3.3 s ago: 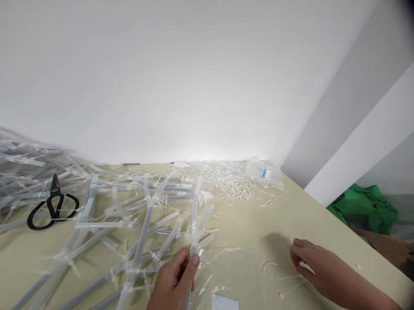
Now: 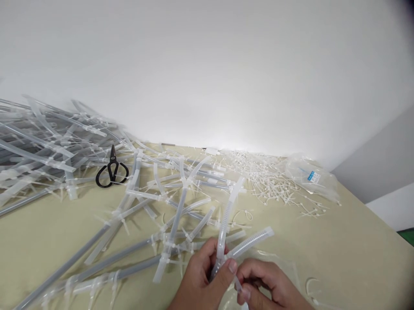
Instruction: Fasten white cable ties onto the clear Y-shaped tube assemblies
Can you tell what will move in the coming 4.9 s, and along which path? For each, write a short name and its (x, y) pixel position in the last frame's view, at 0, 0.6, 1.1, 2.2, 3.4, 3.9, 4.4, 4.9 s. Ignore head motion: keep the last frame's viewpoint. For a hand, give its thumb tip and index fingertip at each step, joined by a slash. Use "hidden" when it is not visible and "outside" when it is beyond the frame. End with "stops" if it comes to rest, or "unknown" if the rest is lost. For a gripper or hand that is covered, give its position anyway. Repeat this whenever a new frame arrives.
clear Y-shaped tube assembly: (221, 264) (220, 263) (221, 266) (218, 268) (222, 255) (220, 257) (221, 259) (222, 263)
white cable tie: (237, 282) (236, 284) (237, 282) (230, 265) (236, 254) (235, 266) (235, 267) (235, 269)
left hand: (234, 261)/(230, 268) (232, 257)/(230, 264) (234, 263)/(231, 268) (237, 266)/(229, 260) (224, 244)/(229, 246) (232, 252)/(231, 262) (230, 254)/(232, 250) (229, 254)/(227, 264)
right hand: (237, 291)/(238, 298) (239, 291)/(240, 297) (240, 287)/(241, 293) (236, 273)/(236, 287) (241, 261)/(241, 277) (238, 273)/(242, 291) (241, 277)/(249, 295) (244, 286)/(255, 299)

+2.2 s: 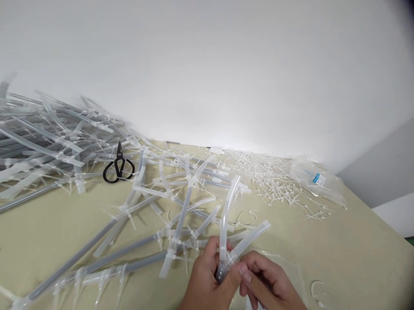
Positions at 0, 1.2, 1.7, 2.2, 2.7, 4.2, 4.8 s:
clear Y-shaped tube assembly: (224, 265) (228, 252) (226, 255) (227, 256) (228, 260) stops
white cable tie: (235, 263) (241, 253) (241, 265) stops
left hand: (243, 264)/(235, 258) (231, 242)/(235, 244) (238, 250)/(237, 260) (237, 252)/(238, 249) (236, 252)/(233, 262) (244, 257)/(243, 269) (238, 252)/(238, 263)
right hand: (242, 271)/(241, 285) (247, 260)/(247, 275) (244, 271)/(248, 288) (247, 275)/(255, 293) (250, 284)/(261, 297) (244, 277)/(239, 282) (245, 276)/(238, 273)

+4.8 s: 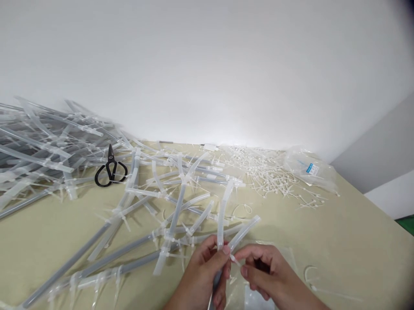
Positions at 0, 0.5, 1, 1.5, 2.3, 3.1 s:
clear Y-shaped tube assembly: (223, 253) (221, 251) (216, 245) (230, 257) (229, 250) (248, 237)
white cable tie: (235, 260) (233, 257) (233, 251) (246, 257) (245, 249) (262, 238)
left hand: (230, 246)/(231, 256) (225, 240)/(229, 256) (220, 242)/(224, 238) (234, 262)/(237, 240) (231, 245)/(235, 236) (258, 234)/(251, 229)
right hand: (238, 268)/(232, 266) (237, 262)/(230, 261) (240, 262)/(238, 269) (234, 289)/(234, 295) (318, 222)/(305, 223) unknown

